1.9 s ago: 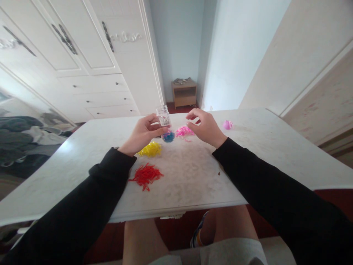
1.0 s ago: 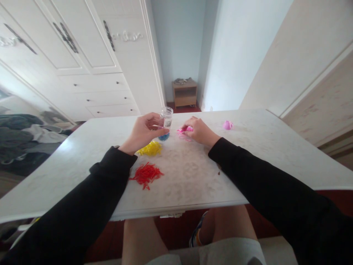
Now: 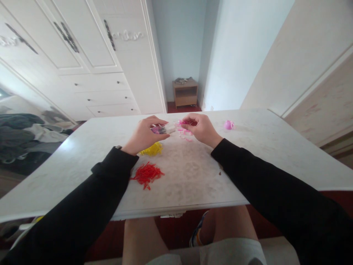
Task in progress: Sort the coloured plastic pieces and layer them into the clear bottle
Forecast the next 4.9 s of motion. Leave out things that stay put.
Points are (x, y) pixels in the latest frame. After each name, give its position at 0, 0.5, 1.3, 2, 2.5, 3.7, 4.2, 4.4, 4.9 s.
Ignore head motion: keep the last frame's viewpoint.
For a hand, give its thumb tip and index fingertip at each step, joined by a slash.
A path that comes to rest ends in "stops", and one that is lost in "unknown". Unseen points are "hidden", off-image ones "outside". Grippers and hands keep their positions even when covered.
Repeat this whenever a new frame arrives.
clear bottle: (165, 129) (166, 130) (168, 129) (168, 123) (164, 120) (166, 129) stops
bunch of pink plastic pieces: (183, 124) (180, 127) (178, 127) (171, 120) (166, 129) hidden hidden hidden hidden
bunch of pink plastic pieces: (185, 133) (185, 133) (185, 133) (185, 133) (185, 133) (185, 123) (181, 127) (180, 129) (177, 128)
left hand: (171, 136)/(169, 126) (172, 137)/(170, 127) (174, 137)/(171, 128) (173, 131)/(167, 124) (170, 127)/(162, 121) (171, 135)/(168, 125) stops
right hand: (179, 125)/(181, 126) (178, 125)/(182, 126) (180, 124)/(183, 121) (190, 117)/(188, 118) (192, 129)/(188, 124) (180, 126)/(187, 123) (178, 125)/(183, 126) (180, 126)/(183, 127) (183, 125)/(183, 125)

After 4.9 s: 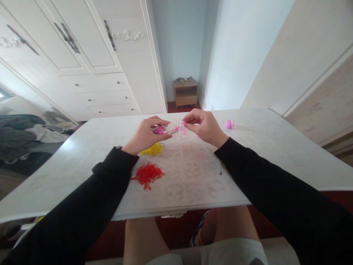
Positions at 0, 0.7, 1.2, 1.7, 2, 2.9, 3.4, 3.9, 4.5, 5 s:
clear bottle: (168, 129) (164, 121) (166, 121) (164, 125) (166, 128) (169, 127) (165, 122) (166, 122) stops
small pinch of pink plastic pieces: hidden (183, 130) (184, 131) (188, 119) (182, 124) (184, 119) hidden hidden hidden hidden
few pink plastic pieces: hidden hidden hidden hidden hidden hidden (198, 135) (198, 133) (186, 146) (197, 152)
left hand: (173, 136)/(171, 126) (171, 127)/(162, 122) (172, 129)/(161, 123) (168, 131)/(164, 122) (170, 134)/(168, 124) (173, 134)/(169, 126) (170, 125)/(166, 120) (173, 129)/(163, 124) (173, 130)/(161, 125) (173, 132)/(162, 126)
right hand: (183, 125)/(183, 124) (186, 132)/(185, 122) (183, 133)/(180, 132) (186, 120)/(188, 120) (182, 124)/(186, 125) (186, 117)/(185, 118) (194, 120)/(191, 120) (200, 137)/(197, 136) (189, 147)/(186, 151) (201, 154)/(199, 153)

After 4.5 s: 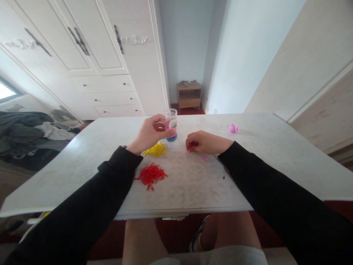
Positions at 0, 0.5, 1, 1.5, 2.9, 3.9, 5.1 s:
clear bottle: (172, 125) (172, 127) (172, 127) (174, 131) (163, 117) (169, 121) (171, 133)
few pink plastic pieces: (189, 149) (200, 155) (202, 157) (194, 126) hidden hidden hidden
bunch of red plastic pieces: (152, 175) (152, 175) (152, 175) (152, 175) (152, 175) (170, 146) (186, 130)
left hand: (177, 133)/(165, 127) (178, 134)/(166, 128) (178, 135)/(167, 129) (176, 139)/(175, 129) (167, 121)/(159, 118) (170, 129)/(167, 120) (174, 139)/(176, 128)
right hand: (193, 149)/(189, 153) (204, 157)/(202, 156) (204, 157)/(204, 157) (195, 127)/(196, 129) (164, 171)/(161, 160) (174, 148)/(174, 148) (186, 131)/(185, 133)

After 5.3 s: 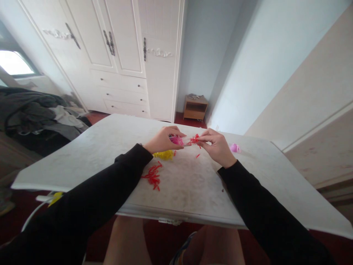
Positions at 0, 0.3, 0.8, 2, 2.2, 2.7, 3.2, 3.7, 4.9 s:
clear bottle: (181, 141) (182, 142) (182, 141) (186, 141) (184, 137) (180, 131) (179, 128) (177, 127) (181, 138)
bunch of red plastic pieces: (195, 140) (195, 143) (192, 141) (191, 139) (185, 130) (180, 129) hidden hidden hidden
few red plastic pieces: hidden hidden hidden (196, 145) (196, 145) (196, 147) (176, 155) (197, 146) (197, 137)
left hand: (185, 147)/(186, 137) (185, 149)/(187, 139) (186, 148)/(187, 138) (188, 150)/(186, 142) (187, 144)/(185, 136) (184, 137)/(180, 130) (184, 134)/(178, 127) (181, 132)/(175, 127) (183, 144)/(185, 135)
right hand: (195, 141)/(194, 142) (194, 141)/(197, 143) (197, 141)/(194, 145) (205, 135)/(199, 133) (204, 137)/(200, 136) (198, 148)/(195, 150) (179, 155)/(176, 155) (199, 147)/(199, 150) (200, 138)/(200, 140)

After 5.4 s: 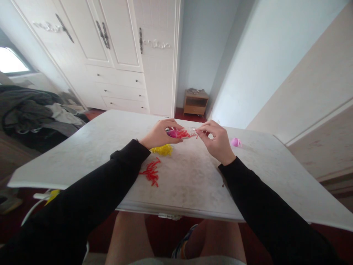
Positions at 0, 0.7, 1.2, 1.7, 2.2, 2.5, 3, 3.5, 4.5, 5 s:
clear bottle: (181, 134) (177, 125) (180, 133) (181, 129) (174, 122) (177, 123) (176, 123) (179, 127) (180, 134) (181, 134)
single red plastic piece: hidden (193, 150) (196, 130) hidden hidden hidden hidden hidden hidden hidden
bunch of red plastic pieces: (151, 171) (151, 171) (151, 171) (151, 171) (151, 171) (151, 172) (147, 175) (192, 130) (190, 133) (190, 133)
left hand: (184, 141)/(184, 132) (181, 131)/(178, 123) (182, 140)/(183, 133) (184, 135)/(182, 130) (180, 125)/(175, 121) (181, 128)/(178, 122) (180, 128)/(177, 123) (178, 134)/(179, 127) (180, 140)/(183, 131) (182, 141)/(185, 130)
right hand: (198, 130)/(196, 134) (196, 149)/(197, 151) (198, 130)/(199, 133) (201, 127)/(199, 131) (155, 184)/(155, 162) (151, 185)/(149, 170) (156, 174)/(151, 179) (189, 133)/(192, 132) stops

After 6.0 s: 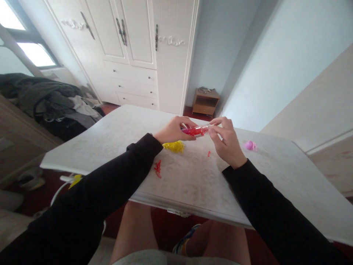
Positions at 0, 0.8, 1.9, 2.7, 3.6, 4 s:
clear bottle: (196, 132) (193, 125) (195, 134) (190, 119) (191, 127) (192, 128)
small pinch of red plastic pieces: (158, 168) (158, 168) (158, 168) (154, 170) (213, 116) (206, 121)
left hand: (196, 139)/(198, 130) (196, 132)/(193, 124) (197, 140)/(198, 133) (196, 123)/(191, 118) (193, 134)/(193, 128) (194, 136)/(194, 128)
right hand: (210, 129)/(205, 135) (213, 157)/(209, 156) (215, 126)/(212, 130) (154, 171)/(151, 174) (215, 116)/(213, 118) (205, 123)/(203, 124)

